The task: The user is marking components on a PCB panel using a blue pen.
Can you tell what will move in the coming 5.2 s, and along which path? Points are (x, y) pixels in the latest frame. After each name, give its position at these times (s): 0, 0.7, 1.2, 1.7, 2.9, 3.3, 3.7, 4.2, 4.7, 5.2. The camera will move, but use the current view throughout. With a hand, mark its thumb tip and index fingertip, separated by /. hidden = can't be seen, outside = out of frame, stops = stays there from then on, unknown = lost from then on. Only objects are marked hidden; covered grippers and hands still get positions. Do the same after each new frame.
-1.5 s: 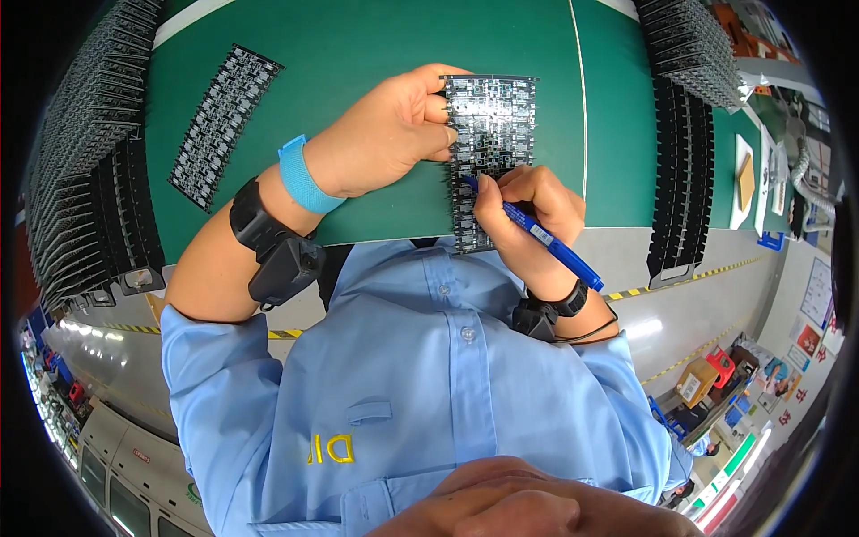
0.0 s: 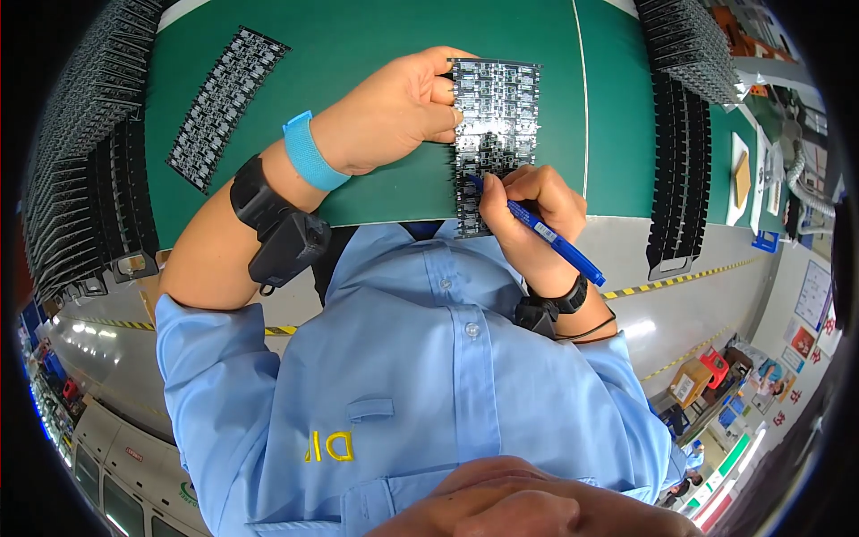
black PCB panel: (495, 145) (495, 146) (494, 146) (495, 147) (493, 150) (491, 148) (492, 148) (491, 147) (485, 147) (477, 142)
blue pen: (541, 230) (542, 248) (538, 246) (548, 252) (544, 260) (537, 274) (534, 272) (537, 271) (573, 262) (581, 256)
left hand: (462, 116)/(493, 73) (463, 115)/(492, 76) (463, 114)/(493, 75) (462, 117)/(494, 76) (466, 113)/(493, 73) (460, 109)/(483, 71) (458, 108)/(480, 70) (462, 106)/(482, 70) (451, 109)/(479, 73) (441, 104)/(469, 63)
right hand: (486, 177)/(515, 199) (489, 195)/(515, 217) (486, 194)/(512, 215) (492, 203)/(519, 223) (486, 211)/(514, 231) (483, 230)/(512, 246) (479, 227)/(510, 246) (482, 225)/(510, 245) (529, 220)/(552, 238) (534, 219)/(559, 236)

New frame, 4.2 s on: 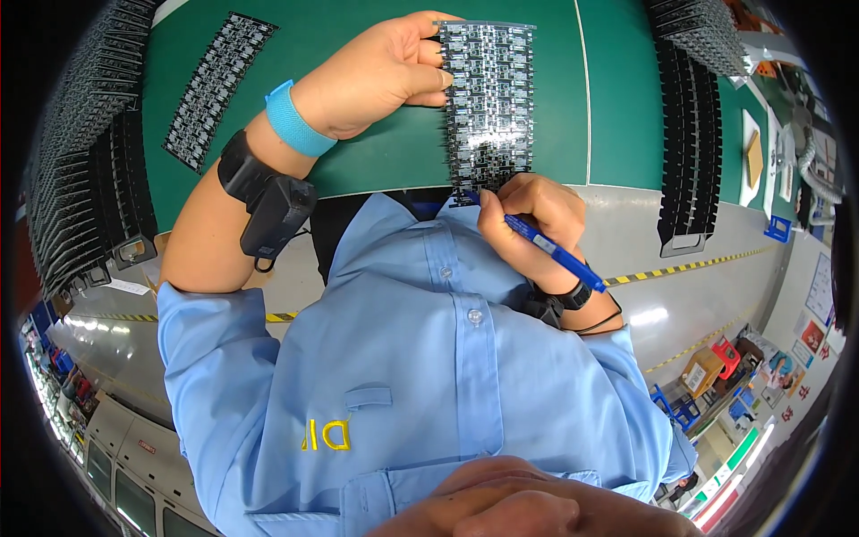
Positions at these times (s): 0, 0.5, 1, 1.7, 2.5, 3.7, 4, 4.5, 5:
black PCB panel: (489, 114) (482, 114) (473, 109) stops
blue pen: (541, 242) (580, 233) (589, 227) (585, 230) (586, 229) (584, 221) (595, 219) (588, 209) (586, 209)
left hand: (455, 72)/(476, 37) (444, 76)/(473, 40) (434, 71)/(462, 31) (434, 70)/(457, 29) (434, 68)/(457, 27) (433, 70)/(460, 28) (433, 69)/(456, 27) stops
right hand: (482, 194)/(511, 214) (532, 189)/(557, 208) (537, 188)/(564, 206) (534, 187)/(566, 210) (536, 184)/(564, 207) (532, 172)/(557, 195) (541, 169)/(569, 197) (535, 157)/(561, 180) (535, 157)/(559, 181)

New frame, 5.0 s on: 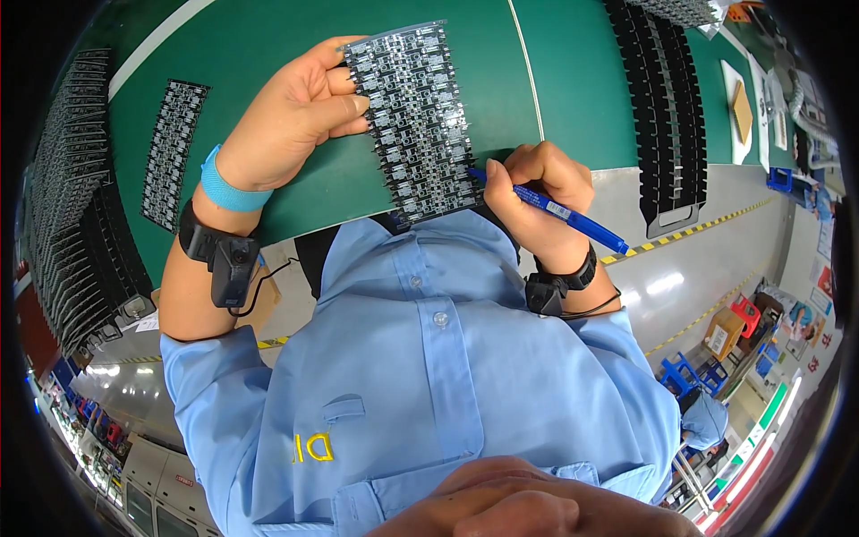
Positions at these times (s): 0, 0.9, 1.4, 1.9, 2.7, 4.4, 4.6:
blue pen: (552, 208) (555, 191) (553, 191) (566, 184) (555, 174) (554, 160) (564, 156)
right hand: (489, 163)/(518, 184) (488, 147)/(520, 167) (489, 145)/(519, 166) (499, 138)/(532, 161) (488, 127)/(520, 151) (487, 113)/(519, 136) (493, 109)/(527, 134)

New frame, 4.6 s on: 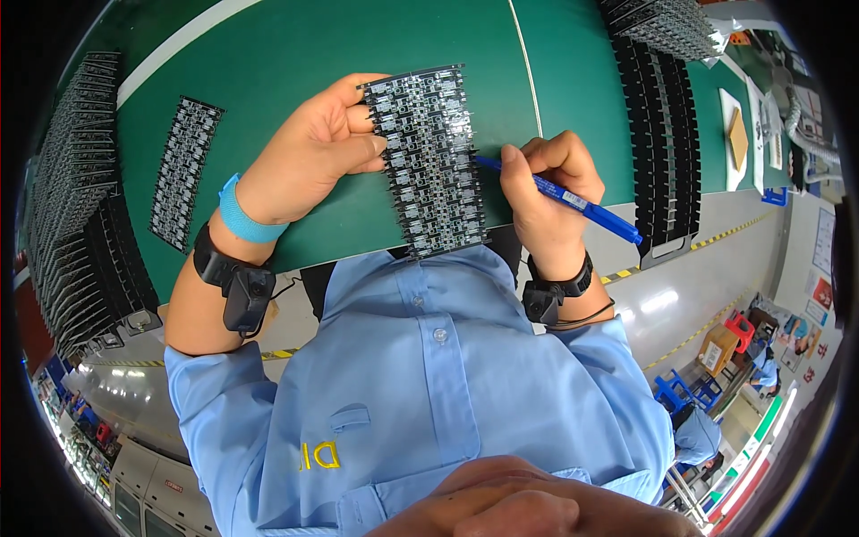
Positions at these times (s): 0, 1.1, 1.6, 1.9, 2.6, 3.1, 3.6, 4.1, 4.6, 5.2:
blue pen: (564, 197) hidden (568, 181) (559, 178) (555, 174) (565, 176) (566, 173) (555, 167) (554, 164) (580, 183)
left hand: (382, 137)/(410, 81) (383, 144)/(412, 82) (379, 146)/(409, 86) (384, 146)/(413, 87) (383, 146)/(414, 88) (384, 146)/(414, 90) (383, 148)/(417, 94) (385, 148)/(419, 94) (386, 149)/(420, 94) (390, 159)/(426, 101)

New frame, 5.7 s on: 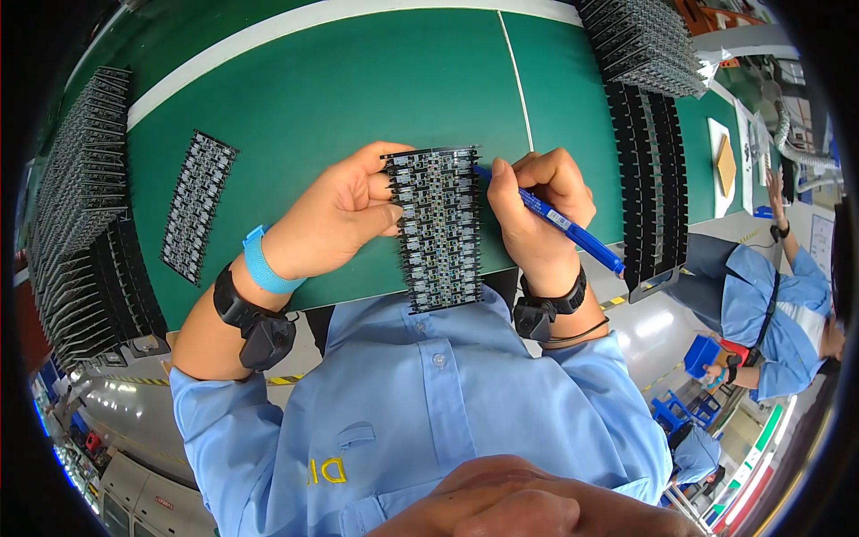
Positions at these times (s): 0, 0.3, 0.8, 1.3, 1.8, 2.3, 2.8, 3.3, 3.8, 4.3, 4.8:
black PCB panel: (439, 228) (440, 229) (442, 228) (448, 215) (467, 162) (566, 154) (572, 165) stops
black PCB panel: (196, 207) (196, 207) (196, 207) (196, 207) (196, 207) (188, 183) (200, 213) (426, 175) (411, 186) (429, 199) (412, 200)
blue pen: (554, 219) (553, 218) (554, 219) (580, 264) (486, 232) (552, 188) (544, 232) (481, 240) (470, 245) (502, 240) (492, 240)
left hand: (399, 212)/(430, 159) (398, 212)/(430, 152) (401, 213)/(431, 154) (415, 198)/(431, 144) (367, 226)/(346, 137) (193, 211)/(159, 166) (171, 204)/(162, 183) (374, 139)/(395, 114) (355, 140)/(384, 119) (411, 176)/(425, 141) (403, 175)/(422, 143)
right hand: (495, 162)/(521, 187) (494, 161)/(520, 186) (495, 161)/(522, 186) (528, 222)/(547, 199) (471, 219)/(504, 180) (529, 198)/(570, 169) (504, 235)/(565, 201) (457, 215)/(480, 223) (436, 222)/(461, 215) (460, 212)/(480, 202) (451, 213)/(466, 205)

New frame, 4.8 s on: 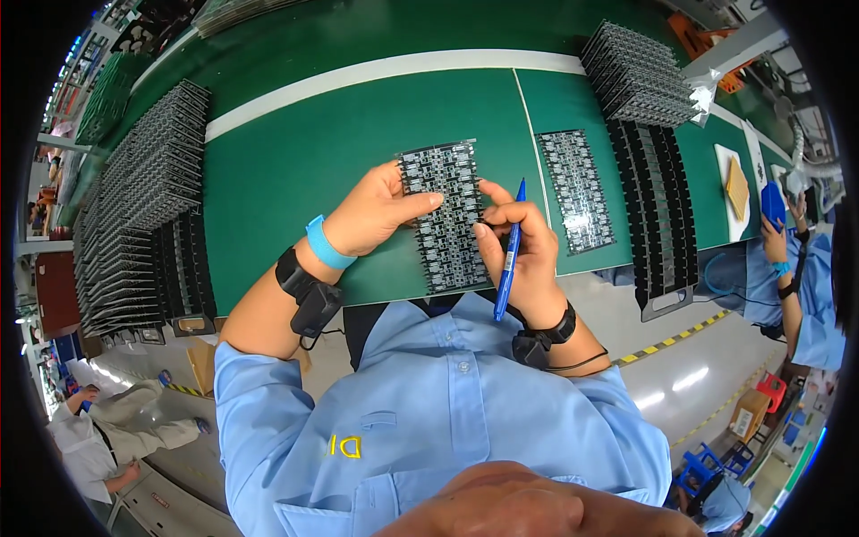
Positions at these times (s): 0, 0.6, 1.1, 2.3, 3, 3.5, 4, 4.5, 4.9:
black PCB panel: (447, 216) (470, 235) (474, 243) stops
blue pen: (511, 250) (551, 249) (512, 218) (510, 227) (516, 226) (515, 241) (512, 239) (513, 239) (516, 250)
left hand: (440, 193)/(455, 171) (460, 212)/(473, 180) (460, 214)/(476, 196) (463, 215)/(478, 185) (464, 218)/(479, 185) (459, 221)/(477, 177) (458, 219)/(476, 181) (459, 220)/(476, 176) (454, 224)/(477, 184)
right hand: (478, 228)/(489, 220) (513, 212)/(513, 201) (455, 187)/(480, 194) (459, 191)/(482, 205) (460, 191)/(484, 205) (463, 203)/(487, 217) (463, 203)/(485, 215) (463, 202)/(486, 216) (464, 210)/(489, 227)

